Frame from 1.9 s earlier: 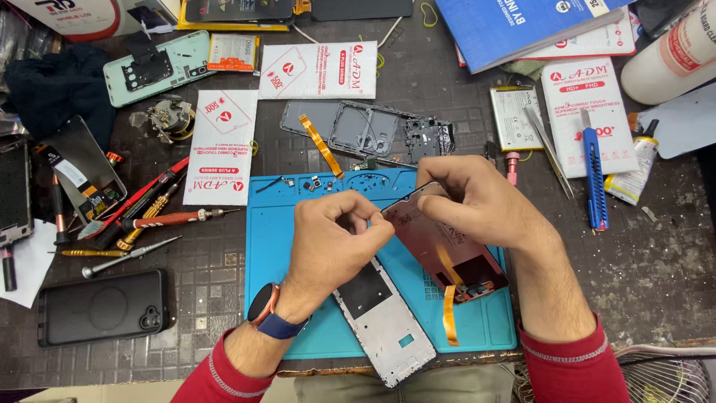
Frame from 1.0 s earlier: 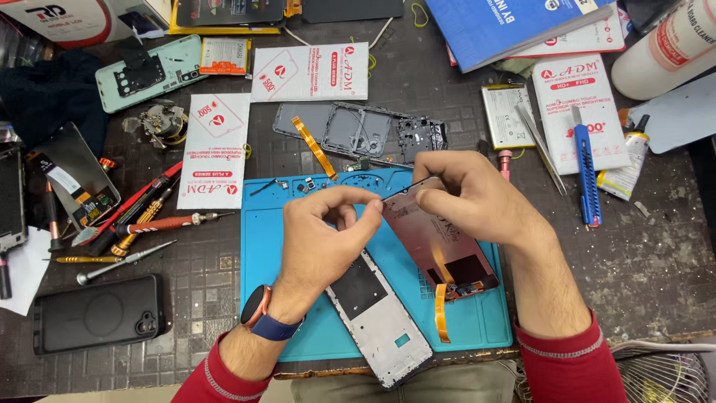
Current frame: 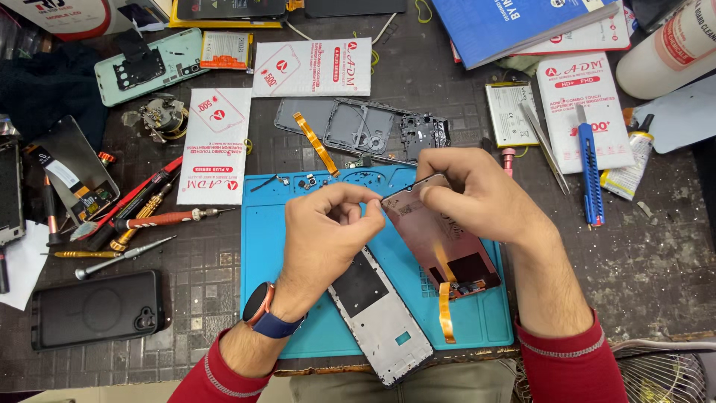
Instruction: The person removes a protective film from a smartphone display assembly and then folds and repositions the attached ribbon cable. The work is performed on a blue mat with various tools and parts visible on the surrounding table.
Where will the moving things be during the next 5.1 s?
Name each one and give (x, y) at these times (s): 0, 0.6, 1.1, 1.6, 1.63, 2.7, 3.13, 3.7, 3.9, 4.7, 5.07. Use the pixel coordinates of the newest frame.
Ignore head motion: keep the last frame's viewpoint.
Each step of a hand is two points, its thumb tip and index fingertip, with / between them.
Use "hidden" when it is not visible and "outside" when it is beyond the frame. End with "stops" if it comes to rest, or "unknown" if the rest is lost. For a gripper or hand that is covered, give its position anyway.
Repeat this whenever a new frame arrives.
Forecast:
smartphone display panel with orange ribbon cable: (441, 236) (442, 236) (441, 237) (441, 235) (441, 236) (441, 238) (441, 237) (439, 236) (440, 238) (404, 237) (405, 237)
left hand: (377, 206)/(377, 202) (380, 205)/(379, 205) (378, 208)/(377, 207) (377, 207)/(376, 206) (377, 206)/(377, 206) (379, 209)/(378, 207) (378, 209)/(378, 208) (376, 205)/(375, 204) (377, 204)/(376, 204) (408, 226)/(391, 245) (409, 226)/(390, 247)
right hand: (429, 195)/(440, 199) (430, 196)/(442, 200) (428, 195)/(439, 202) (430, 194)/(443, 200) (430, 194)/(443, 200) (429, 196)/(440, 201) (428, 196)/(437, 203) (426, 193)/(437, 198) (422, 179)/(437, 193) (434, 171)/(419, 184) (435, 171)/(422, 184)

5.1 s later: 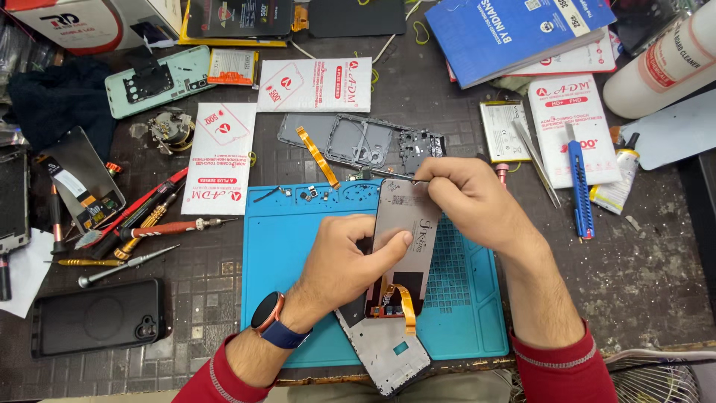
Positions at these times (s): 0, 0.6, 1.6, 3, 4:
left hand: (407, 237)/(389, 257) (405, 236)/(387, 256) (408, 243)/(385, 258) (409, 250)/(378, 268) (409, 251)/(373, 269)
right hand: (433, 183)/(420, 196) (438, 177)/(415, 179) (435, 189)/(427, 199) (446, 200)/(437, 200) (443, 203)/(437, 202)

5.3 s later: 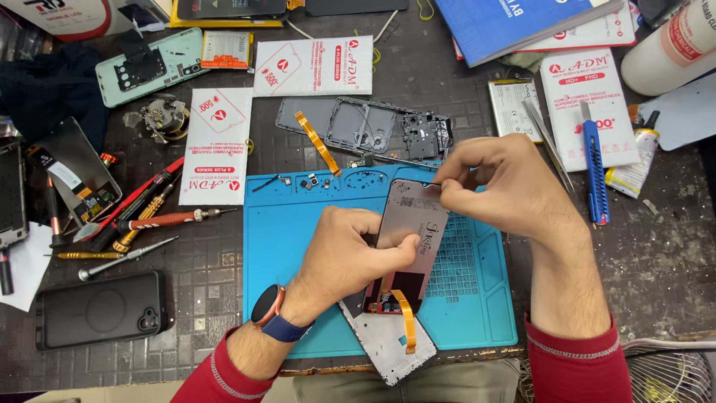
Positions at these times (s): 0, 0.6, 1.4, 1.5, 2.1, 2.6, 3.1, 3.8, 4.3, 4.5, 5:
smartphone display panel with orange ribbon cable: (407, 246) (406, 243) (406, 243) (405, 242) (403, 237) (404, 235) (402, 231) (396, 222) (383, 208) (385, 210) (389, 213)
left hand: (415, 241)/(382, 257) (412, 235)/(389, 256) (413, 235)/(385, 259) (413, 235)/(385, 256) (409, 228)/(393, 244) (407, 225)/(395, 242) (406, 219)/(394, 236) (398, 211)/(389, 226) (386, 196)/(372, 220) (390, 198)/(366, 227) (394, 206)/(371, 232)
right hand: (448, 190)/(438, 186) (442, 175)/(437, 173) (442, 177)/(436, 174) (442, 173)/(436, 173) (433, 175)/(430, 162) (426, 167)/(431, 157) (447, 143)/(451, 142) (470, 122)/(471, 112) (430, 181)/(426, 171) (427, 181)/(425, 172) (425, 187)/(429, 177)

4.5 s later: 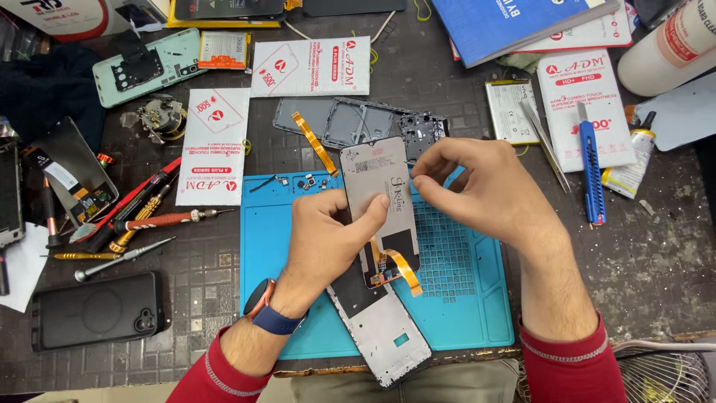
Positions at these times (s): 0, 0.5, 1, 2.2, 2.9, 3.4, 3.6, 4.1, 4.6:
smartphone display panel with orange ribbon cable: (380, 212) (384, 215) (385, 216) (359, 195) (371, 207) (423, 156) (430, 148) (418, 154) (407, 159)
left hand: (385, 200)/(362, 229) (389, 208)/(366, 233) (391, 207)/(361, 234) (360, 184)/(353, 211) (373, 198)/(376, 206) (367, 215)/(378, 213) (375, 216)/(380, 214) (381, 217)/(380, 212) (376, 216)/(375, 215)
right hand: (422, 183)/(420, 174) (420, 189)/(424, 179) (420, 188)/(426, 179) (409, 220)/(410, 212) (390, 214)/(412, 204) (436, 152)/(422, 148) (442, 147)/(430, 141) (429, 154)/(415, 148) (416, 159)/(408, 151)

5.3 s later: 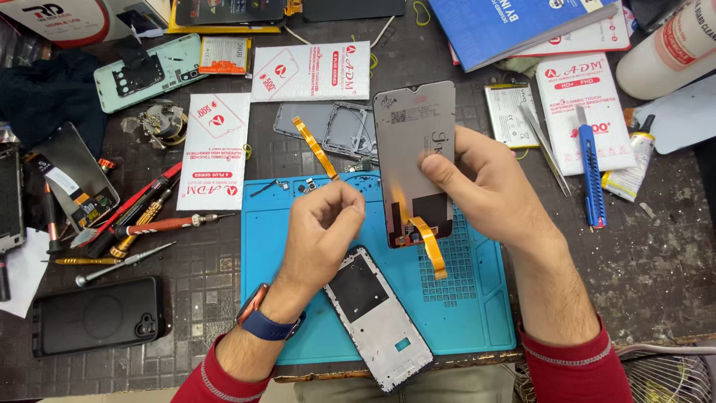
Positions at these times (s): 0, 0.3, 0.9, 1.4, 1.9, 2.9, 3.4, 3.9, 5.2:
smartphone display panel with orange ribbon cable: (416, 163) (419, 165) (417, 167) (410, 171) (404, 173) (419, 182) (418, 209) (430, 215) (434, 235)
left hand: (358, 207)/(360, 221) (366, 208)/(362, 236) (388, 219)/(389, 213) (383, 214)/(379, 211) (378, 218)/(372, 218) (353, 197)/(349, 233) (346, 188)/(354, 182) (362, 197)/(358, 195) (356, 204)/(354, 213)
right hand: (428, 160)/(416, 154) (432, 157)/(420, 155) (428, 161)/(416, 154) (418, 169)/(416, 155) (413, 172)/(418, 172) (427, 167)/(412, 161) (423, 198)/(411, 192) (436, 207)/(431, 209) (438, 220)/(434, 224)

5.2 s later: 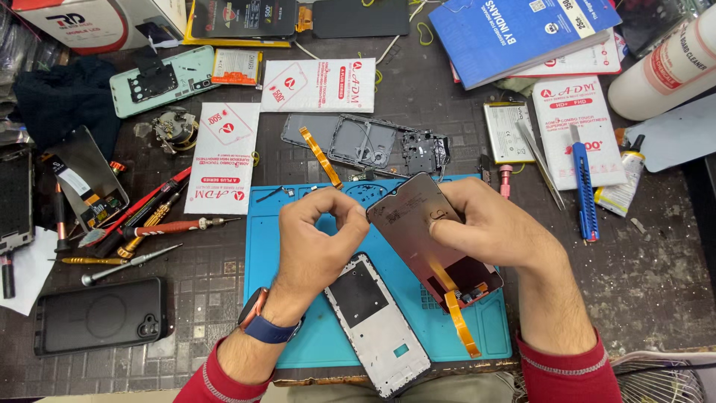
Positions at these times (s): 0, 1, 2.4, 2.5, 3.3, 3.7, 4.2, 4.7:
smartphone display panel with orange ribbon cable: (434, 243) (396, 220) (394, 228) (393, 228) (394, 230) (395, 229) (394, 231) (395, 224)
left hand: (360, 212)/(358, 220) (384, 215)/(363, 236) (385, 223)/(367, 238) (384, 224)/(367, 239) (385, 224)/(363, 241) (384, 222)/(363, 240) (386, 222)/(366, 240) (383, 217)/(370, 236)
right hand: (438, 229)/(434, 232) (432, 170)/(423, 182) (423, 184)/(420, 195) (423, 183)/(419, 192) (419, 184)/(416, 190) (427, 186)/(423, 195) (422, 186)/(421, 197) (433, 175)/(422, 185)

